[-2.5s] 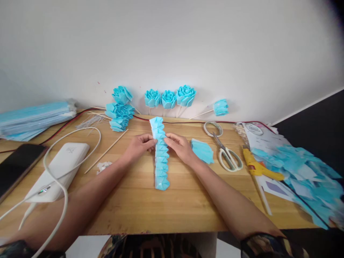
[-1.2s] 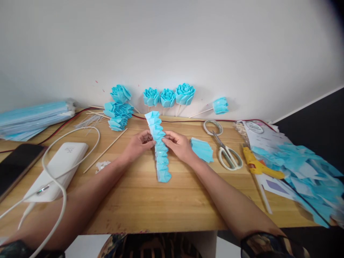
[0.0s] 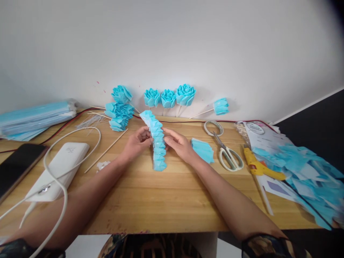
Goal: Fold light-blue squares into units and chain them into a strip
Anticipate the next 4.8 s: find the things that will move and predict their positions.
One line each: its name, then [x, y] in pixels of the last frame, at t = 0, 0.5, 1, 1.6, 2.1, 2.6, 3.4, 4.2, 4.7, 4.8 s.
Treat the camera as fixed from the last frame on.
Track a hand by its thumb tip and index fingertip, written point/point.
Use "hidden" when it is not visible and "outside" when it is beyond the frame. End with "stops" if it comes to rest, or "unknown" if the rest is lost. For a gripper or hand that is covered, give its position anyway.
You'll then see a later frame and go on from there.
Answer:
light-blue folded petal strip: [157, 139] [160, 139] [158, 135] [160, 135] [156, 131] [160, 133] [157, 127] [159, 127] [150, 126] [150, 126]
left hand: [156, 139]/[156, 132] [160, 143]/[159, 131] [156, 139]/[155, 127] [160, 143]/[159, 129] [156, 138]/[154, 124] [160, 144]/[159, 126] [156, 137]/[156, 123] [159, 142]/[155, 123] unknown
right hand: [164, 139]/[160, 129] [163, 142]/[161, 128] [163, 142]/[160, 127] [163, 142]/[161, 128] [162, 144]/[159, 129] [163, 142]/[160, 130] [163, 141]/[162, 127] [164, 140]/[160, 129] [174, 131]/[167, 130] [178, 128]/[172, 128]

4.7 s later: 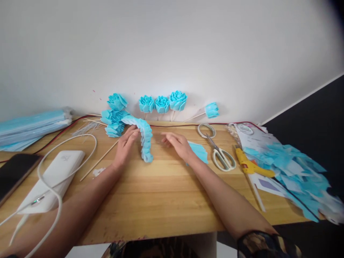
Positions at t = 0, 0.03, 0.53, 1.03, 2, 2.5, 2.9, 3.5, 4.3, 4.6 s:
light-blue folded petal strip: [146, 131] [145, 131] [149, 136] [150, 137] [151, 139] [151, 139] [151, 140] [151, 142] [153, 138] [156, 139]
light-blue rose on a stick: [212, 110] [212, 110] [213, 112] [207, 106] [192, 102] stops
right hand: [168, 135]/[162, 135] [172, 132]/[166, 132] [196, 115]/[197, 117] [193, 114]/[191, 117] [184, 112]/[184, 115] [195, 112]/[192, 114] [175, 101]/[177, 85] [173, 100]/[171, 96] [171, 118]/[163, 120] [162, 142]/[156, 134]

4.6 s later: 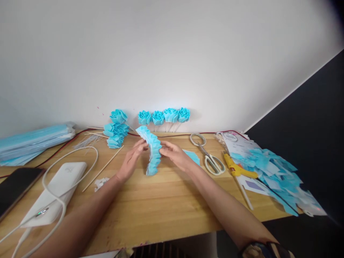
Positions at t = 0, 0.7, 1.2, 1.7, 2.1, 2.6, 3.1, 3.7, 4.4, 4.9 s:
light-blue folded petal strip: [154, 148] [158, 160] stops
light-blue rose on a stick: [119, 117] [119, 117] [124, 116] [130, 115] [130, 114] [134, 114] stops
left hand: [143, 147]/[151, 145] [124, 126]/[129, 128] [120, 114]/[120, 110] [124, 114]/[121, 106] [133, 117]/[130, 108] [135, 117]/[134, 105] [148, 157]/[153, 161] [152, 163]/[154, 167] [142, 153]/[146, 153] [106, 172]/[111, 165]
right hand: [160, 149]/[154, 143] [166, 150]/[161, 155] [165, 151]/[160, 155] [165, 151]/[160, 156] [165, 152]/[159, 155] [165, 152]/[159, 155] [165, 152]/[159, 156] [165, 152]/[161, 159] [165, 153]/[159, 152] [165, 154]/[159, 151]

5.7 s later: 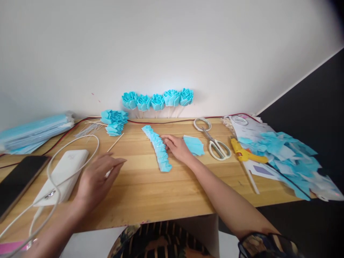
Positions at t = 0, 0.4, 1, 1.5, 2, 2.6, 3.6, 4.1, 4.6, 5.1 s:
light-blue folded petal strip: [159, 148] [160, 148] [161, 145] [153, 149] [159, 153] [154, 167] [155, 174] [154, 174] [154, 171] [155, 169]
left hand: [120, 167]/[125, 164] [152, 142]/[155, 142] [149, 140]/[153, 141] [148, 136]/[153, 135] [152, 137]/[160, 134] [150, 137]/[151, 141] [155, 142]/[154, 147] [153, 139]/[152, 145] [150, 136]/[149, 143] [149, 135]/[151, 144]
right hand: [166, 140]/[160, 138] [164, 142]/[159, 137] [166, 136]/[165, 130] [160, 144]/[159, 132] [171, 127]/[163, 130] [156, 134]/[157, 141] [157, 137]/[159, 143] [160, 134]/[162, 144] [158, 135]/[160, 145] [157, 136]/[162, 144]

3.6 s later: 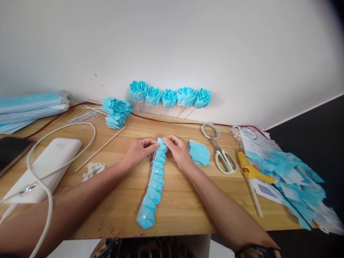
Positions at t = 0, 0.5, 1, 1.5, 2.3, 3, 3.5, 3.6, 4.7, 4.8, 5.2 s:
light-blue folded petal strip: [156, 181] [155, 181] [155, 178] [157, 175] [157, 168] [158, 163] [160, 159] [159, 159] [159, 153] stops
left hand: [161, 145]/[158, 149] [159, 141]/[156, 146] [156, 137]/[153, 144] [155, 136]/[155, 145] [154, 135]/[153, 143] [155, 137]/[153, 143] [157, 138]/[155, 146] [158, 141]/[155, 147] [155, 138]/[154, 145] [154, 137]/[153, 144] [157, 137]/[155, 148]

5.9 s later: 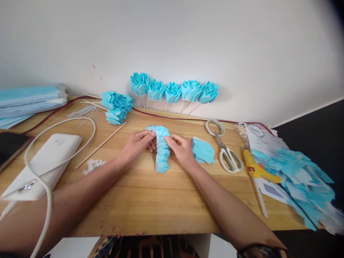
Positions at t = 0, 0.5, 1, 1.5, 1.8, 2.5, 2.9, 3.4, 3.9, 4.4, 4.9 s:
light-blue folded petal strip: [162, 143] [164, 144] [162, 139] [162, 139] [161, 135] [160, 134] [159, 133] [159, 132] [158, 129] [160, 127] [164, 131]
left hand: [158, 133]/[157, 142] [161, 139]/[158, 145] [156, 132]/[156, 142] [158, 136]/[155, 143] [155, 131]/[156, 141] [157, 134]/[156, 142] [156, 132]/[157, 144] [157, 134]/[155, 141] [154, 128]/[157, 140] [158, 133]/[163, 142] [147, 124]/[161, 132]
right hand: [166, 137]/[170, 147] [170, 136]/[173, 147] [167, 137]/[170, 147] [171, 135]/[172, 147] [167, 137]/[166, 145] [168, 138]/[170, 148] [168, 137]/[167, 143] [172, 134]/[168, 144] [167, 137]/[165, 143] [174, 132]/[172, 139] [187, 129]/[187, 141]

